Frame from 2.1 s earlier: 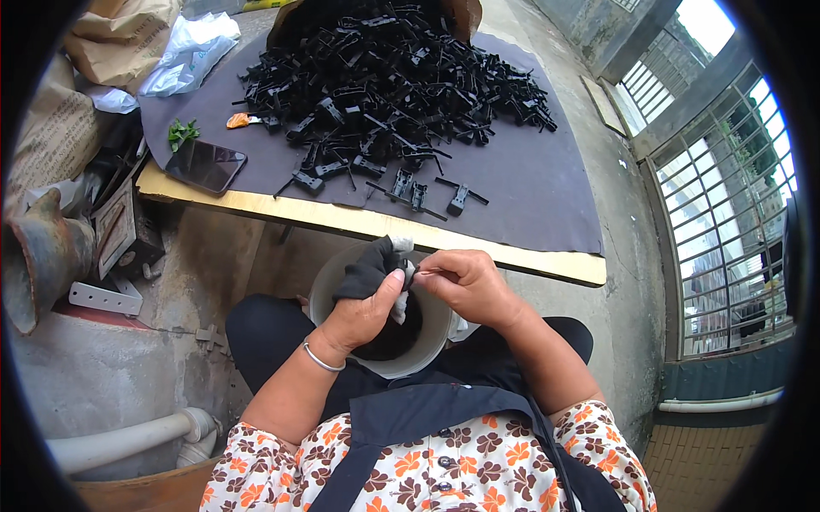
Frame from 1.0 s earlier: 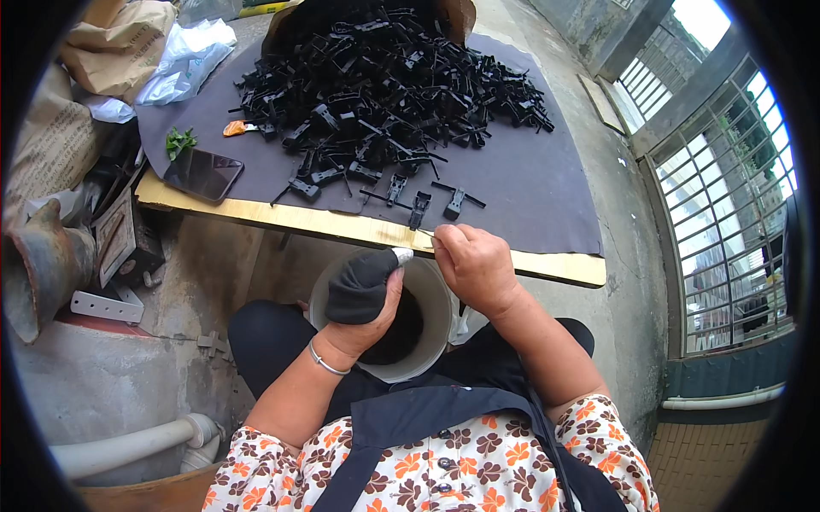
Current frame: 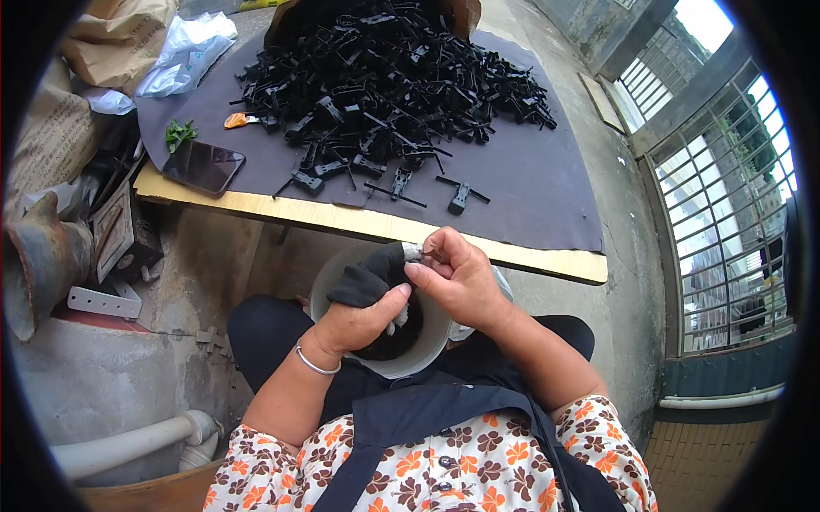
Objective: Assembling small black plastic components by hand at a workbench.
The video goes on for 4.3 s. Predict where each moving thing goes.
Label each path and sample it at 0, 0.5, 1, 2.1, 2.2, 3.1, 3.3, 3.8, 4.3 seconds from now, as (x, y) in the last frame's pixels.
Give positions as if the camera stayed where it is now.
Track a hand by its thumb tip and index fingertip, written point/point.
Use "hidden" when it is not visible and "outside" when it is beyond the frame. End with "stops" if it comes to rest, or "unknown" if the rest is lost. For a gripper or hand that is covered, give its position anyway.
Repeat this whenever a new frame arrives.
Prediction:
black plastic part with stems: (401, 180) (401, 180) (401, 180) (401, 180) (401, 180) (397, 252) (396, 266) (398, 260) (384, 245)
thin metal trimming blade: (427, 255) (422, 262) (418, 268) hidden hidden (418, 278) (417, 256) (406, 251) (418, 273)
left hand: (406, 283)/(416, 265) (406, 278)/(409, 253) (403, 271)/(402, 243) (397, 277)/(399, 259) (395, 274)/(401, 260) (397, 270)/(391, 235) (404, 279)/(410, 247) (401, 269)/(405, 240) (385, 260)/(391, 236)
right hand: (404, 273)/(423, 263) (408, 268)/(420, 280) (418, 284)/(415, 274) (396, 268)/(402, 281) (397, 266)/(403, 279) (409, 281)/(421, 273) (403, 269)/(423, 266) (405, 260)/(419, 270) (414, 275)/(415, 267)

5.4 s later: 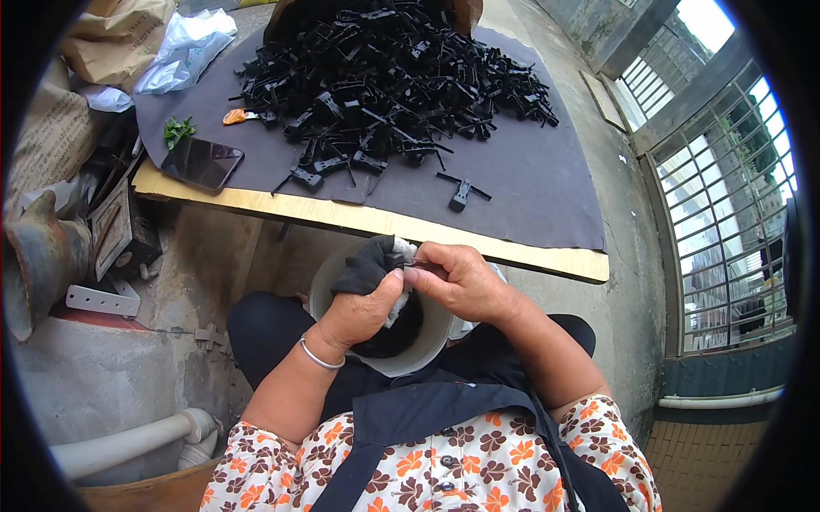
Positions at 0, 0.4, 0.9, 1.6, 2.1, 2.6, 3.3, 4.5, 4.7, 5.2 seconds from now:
black plastic part with stems: (460, 195) (460, 195) (450, 208) (397, 255) (407, 266) (404, 262) (388, 250) (397, 268) (395, 265) (376, 261)
thin metal trimming blade: (419, 264) (438, 238) (459, 211) (420, 266) (423, 253) (410, 254) (425, 265) (422, 266) (418, 260) hidden
left hand: (400, 273)/(407, 251) (403, 278)/(408, 260) (418, 276)/(426, 252) (401, 263)/(413, 241) (411, 280)/(418, 251) (406, 275)/(409, 248) (394, 261)/(395, 232) (403, 284)/(416, 265) (400, 278)/(410, 261) (388, 272)/(393, 258)
right hand: (408, 271)/(422, 276) (404, 270)/(414, 281) (460, 216)/(460, 199) (405, 265)/(420, 260) (407, 263)/(422, 262) (406, 262)/(420, 270) (418, 267)/(418, 260) (413, 278)/(419, 271) (409, 273)/(419, 272) (388, 264)/(399, 274)

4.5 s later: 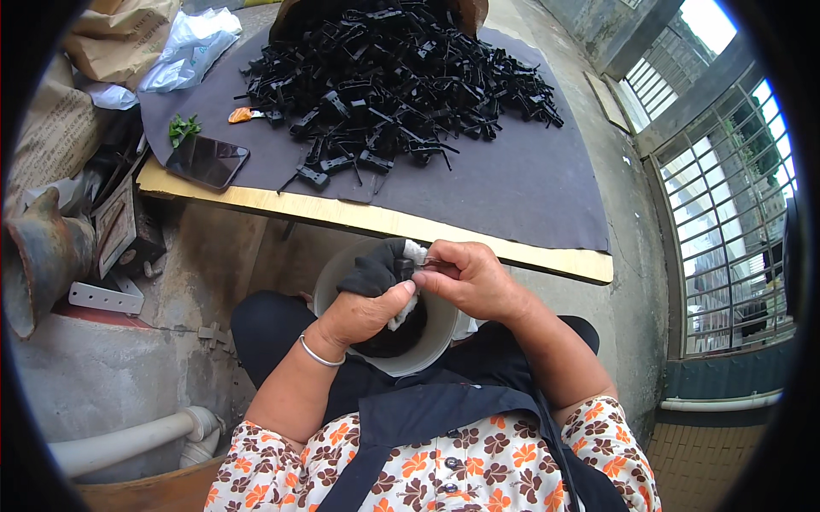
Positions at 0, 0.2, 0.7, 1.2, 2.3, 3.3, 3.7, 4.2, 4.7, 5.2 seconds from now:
black plastic part with stems: (404, 268) (402, 265) (384, 261) hidden hidden hidden hidden hidden hidden hidden
black plastic part with stems: (375, 161) (375, 161) (375, 161) (388, 169) (386, 251) (376, 245) (385, 254) hidden hidden hidden
black plastic part with stems: hidden hidden hidden hidden (394, 162) (394, 162) (394, 162) (394, 162) (384, 217) (399, 254)
thin metal trimming blade: (428, 266) (424, 260) hidden hidden (402, 242) (413, 258) (404, 252) (408, 224) (406, 217) (419, 227)
left hand: (409, 284)/(422, 265) (406, 278)/(416, 260) (394, 272)/(399, 257) (398, 260)/(404, 243) (399, 262)/(399, 234) (387, 254)/(387, 231) (394, 266)/(398, 247) (403, 279)/(404, 261) (382, 237)/(379, 212) (399, 260)/(405, 234)
right hand: (419, 278)/(425, 270) (415, 273)/(425, 271) (395, 263)/(404, 273) (393, 181)/(405, 174) (399, 252)/(415, 259) (419, 261)/(417, 255) (405, 260)/(416, 267) (399, 235)/(414, 234) (403, 230)/(409, 229) (398, 245)/(417, 241)

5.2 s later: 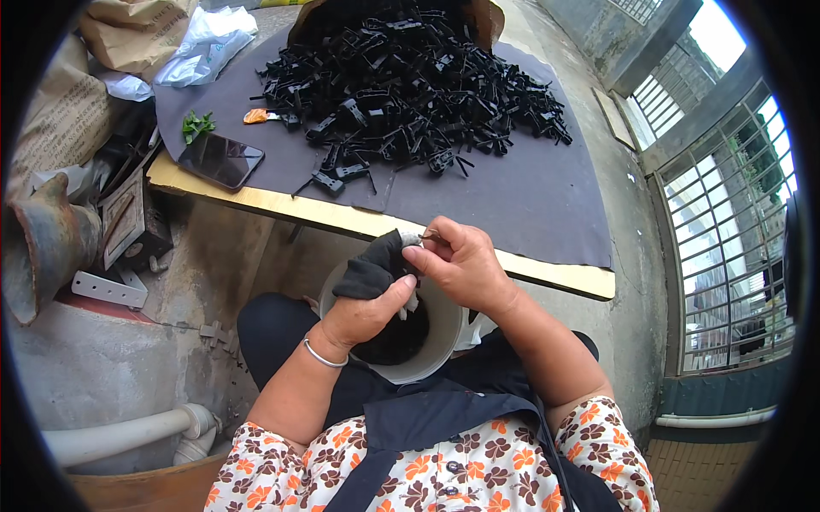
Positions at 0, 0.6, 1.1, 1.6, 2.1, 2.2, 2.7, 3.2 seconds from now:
black plastic part with stems: (409, 262) (401, 259) (384, 240) (400, 264) (409, 272) hidden hidden hidden
thin metal trimming blade: (428, 237) (421, 255) (415, 270) (426, 268) (441, 247) (444, 243) (461, 177) (475, 286)
left hand: (408, 269)/(414, 244) (401, 268)/(405, 248) (387, 251)/(391, 226) (396, 278)/(406, 258) (407, 283)/(413, 268) (412, 290)/(415, 272) (410, 267)/(409, 244) (453, 337)/(477, 306)
right hand: (407, 254)/(426, 251) (403, 258)/(409, 268) (427, 278)/(420, 265) (417, 278)/(427, 274) (419, 273)/(429, 281) (440, 248)/(451, 257) (457, 179)/(466, 173) (474, 297)/(473, 294)

